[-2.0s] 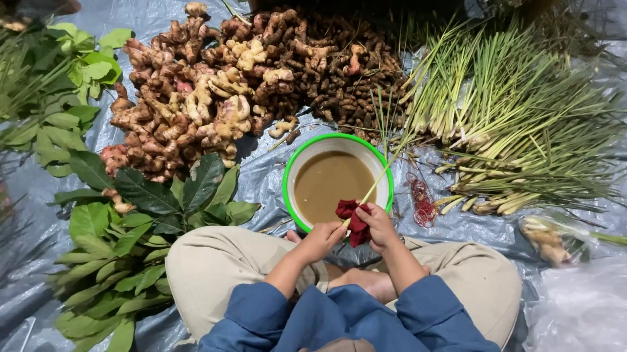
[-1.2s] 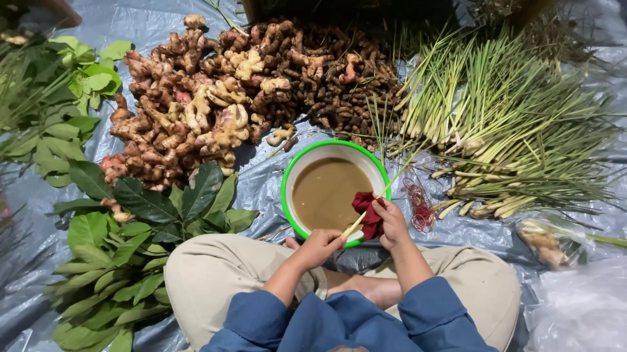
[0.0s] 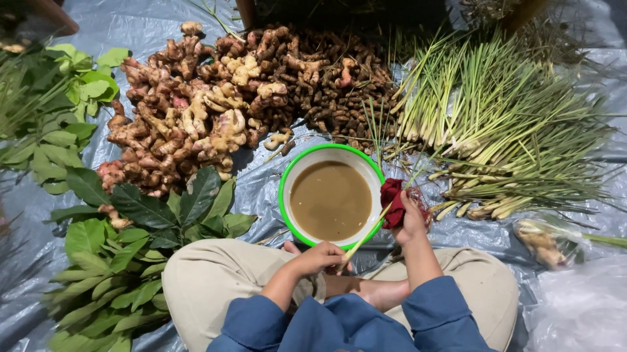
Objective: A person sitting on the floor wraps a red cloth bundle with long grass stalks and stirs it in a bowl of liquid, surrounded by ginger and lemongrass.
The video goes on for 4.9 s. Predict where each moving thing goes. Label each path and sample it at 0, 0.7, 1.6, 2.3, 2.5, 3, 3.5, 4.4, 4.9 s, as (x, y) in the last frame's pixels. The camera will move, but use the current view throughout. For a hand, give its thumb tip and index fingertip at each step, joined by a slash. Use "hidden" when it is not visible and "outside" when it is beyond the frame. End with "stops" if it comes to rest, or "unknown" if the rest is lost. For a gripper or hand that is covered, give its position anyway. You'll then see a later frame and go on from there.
red cloth: (392, 202) (348, 221) (349, 229) (380, 208) (387, 206) (390, 202) (357, 218) stops
lemongrass stalk: (399, 195) (374, 179) (376, 183) (391, 195) (392, 197) (396, 197) (374, 189) (375, 193) (366, 207)
left hand: (347, 258)/(340, 272) (332, 237)/(344, 238) (340, 237)/(331, 256) (344, 252)/(343, 263) (345, 254)/(343, 266) (345, 250)/(336, 269) (339, 241)/(343, 258) (340, 246)/(336, 259) (341, 243)/(341, 258)
right hand: (404, 190)/(396, 190) (357, 209)/(352, 213) (351, 216)/(348, 214) (388, 195)/(386, 195) (396, 193)/(392, 192) (400, 190)/(393, 189) (367, 204)/(362, 207) stops

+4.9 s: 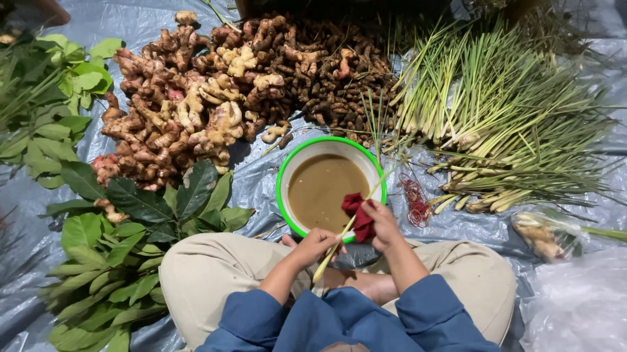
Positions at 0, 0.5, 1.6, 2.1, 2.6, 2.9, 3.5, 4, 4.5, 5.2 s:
red cloth: (359, 216) (349, 223) (368, 210) (375, 207) (387, 201) (392, 199) (401, 196) (405, 194) (416, 193) (422, 192)
lemongrass stalk: (365, 201) (354, 210) (362, 213) (365, 213) (366, 217) (364, 220) (351, 224) (334, 228) (326, 230) (324, 230)
left hand: (340, 238)/(340, 253) (338, 232)/(332, 250) (340, 239)/(334, 253) (340, 242)/(334, 255) (340, 243)/(331, 257) (338, 244)/(328, 257) (325, 238)/(310, 254) (310, 240)/(293, 254) (301, 239)/(282, 254) (300, 239)/(281, 254)
right hand: (364, 201)/(362, 202) (352, 208)/(349, 210) (373, 193)/(372, 200) (381, 192)/(377, 194) (395, 186)/(391, 189) (401, 184)/(395, 185) (412, 183)/(408, 181) (417, 182)/(411, 180) (428, 179)/(422, 179) (437, 177)/(425, 178)

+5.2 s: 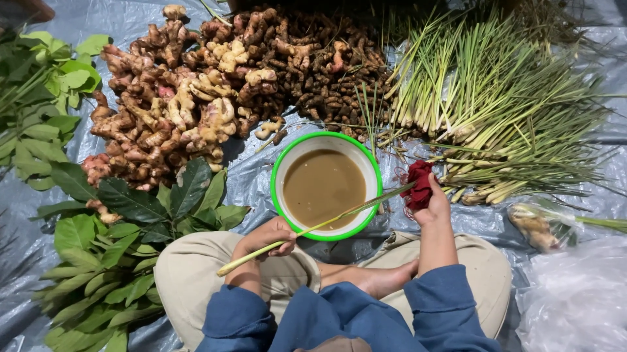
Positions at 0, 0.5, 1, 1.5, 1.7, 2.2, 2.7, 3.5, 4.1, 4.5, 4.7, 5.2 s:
red cloth: (419, 185) (443, 182) (376, 194) (332, 226) (334, 227) (345, 217) (357, 209) (367, 202) (384, 195) (394, 192) stops
lemongrass stalk: (321, 225) (310, 214) (331, 196) (337, 203) (342, 202) (348, 204) (352, 208) (357, 208) (360, 213) (357, 217) stops
left hand: (297, 236)/(278, 251) (289, 227)/(272, 244) (318, 215)/(315, 233) (326, 217)/(323, 236) (329, 220)/(324, 239) (334, 227)/(327, 242) (334, 231)/(328, 245) (335, 233)/(328, 247) (336, 236)/(327, 250) (333, 238)/(324, 251) (332, 239)/(323, 252) (327, 239)/(318, 252)
right hand: (435, 169)/(423, 171) (464, 173)/(452, 172) (397, 178)/(382, 181) (337, 212)/(331, 217) (333, 214)/(332, 217) (344, 202)/(345, 204) (361, 192)/(359, 194) (373, 188)/(369, 188) (392, 179)/(387, 178) (403, 176)/(396, 178) (405, 176)/(399, 177) (407, 177)/(401, 177)

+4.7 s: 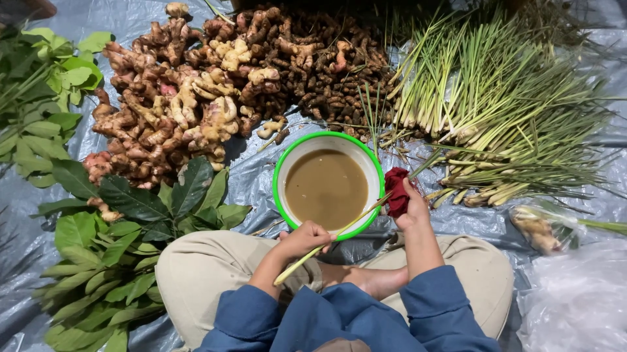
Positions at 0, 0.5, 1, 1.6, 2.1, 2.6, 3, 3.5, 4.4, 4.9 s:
red cloth: (397, 192) (397, 191) (397, 191) (410, 188) (428, 186) (392, 189) (342, 212) (331, 216) (335, 222) (347, 213)
lemongrass stalk: (359, 217) (356, 219) (335, 222) (320, 228) (316, 230) (318, 188) (336, 198) (337, 198) (343, 201) (347, 204)
left hand: (333, 238)/(324, 251) (328, 238)/(319, 251) (309, 237)/(295, 250) (294, 241)/(280, 254) (291, 243)/(275, 255) (308, 210)/(308, 228) (324, 217)/(323, 234) (328, 218)/(325, 236) (330, 221)/(324, 240) (334, 228)/(326, 244)
right hand: (407, 175)/(400, 177) (408, 177)/(402, 177) (409, 177)/(404, 176) (425, 173)/(416, 175) (445, 175)/(435, 177) (411, 174)/(398, 175) (355, 196)/(347, 199) (341, 213)/(334, 201) (337, 209)/(335, 214) (353, 197)/(349, 203)

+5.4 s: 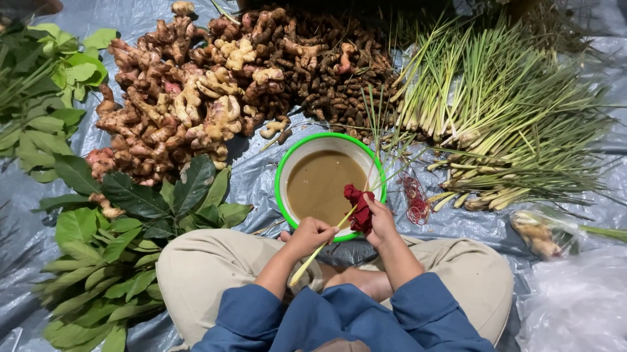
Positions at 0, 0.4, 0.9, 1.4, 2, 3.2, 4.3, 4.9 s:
red cloth: (359, 208) (361, 207) (364, 205) (371, 200) (379, 196) (397, 192) (433, 185) (413, 182)
lemongrass stalk: (354, 208) (355, 208) (356, 208) (356, 210) (349, 214) (335, 223) (329, 230) (243, 198)
left hand: (334, 233)/(326, 247) (334, 233)/(327, 247) (334, 233)/(326, 248) (331, 234)/(322, 248) (323, 236)/(312, 248) (309, 239)/(293, 251) (303, 242)/(288, 253) (292, 204)/(291, 194)
right hand: (366, 192)/(361, 198) (368, 192)/(364, 197) (371, 190)/(368, 197) (379, 185)/(373, 190) (387, 183)/(378, 183) (409, 180)/(399, 175) (451, 176)/(442, 180) (439, 171)/(422, 170)

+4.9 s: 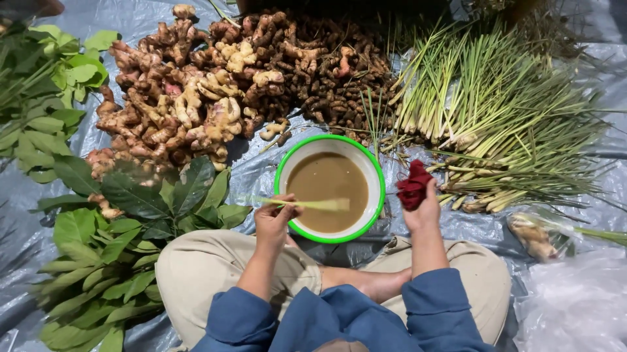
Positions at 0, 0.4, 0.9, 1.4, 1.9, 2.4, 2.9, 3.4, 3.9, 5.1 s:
red cloth: (413, 185) (346, 209) (340, 217) (362, 205) (335, 222) (346, 217) (357, 209) (345, 215) (352, 211) (384, 200)
lemongrass stalk: (245, 198) (275, 257) (295, 263) (315, 253) (318, 248) (320, 249) (324, 249) (323, 251) (322, 252) (303, 230)
left hand: (294, 205)/(292, 195) (318, 211)/(319, 206) (336, 221)/(340, 216) (325, 219)/(332, 231) (331, 223)/(332, 236) (335, 232)/(330, 242) (338, 235)/(331, 247) (336, 236)/(331, 248) (335, 240)/(331, 250) (321, 219)/(323, 225)
right hand: (439, 174)/(422, 174) (369, 194)/(342, 194) (352, 210)/(341, 204) (374, 196)/(362, 191) (344, 212)/(339, 220) (353, 204)/(346, 208) (366, 196)/(358, 201) (355, 203)/(348, 210) (361, 197)/(355, 204) (392, 184)/(389, 188)

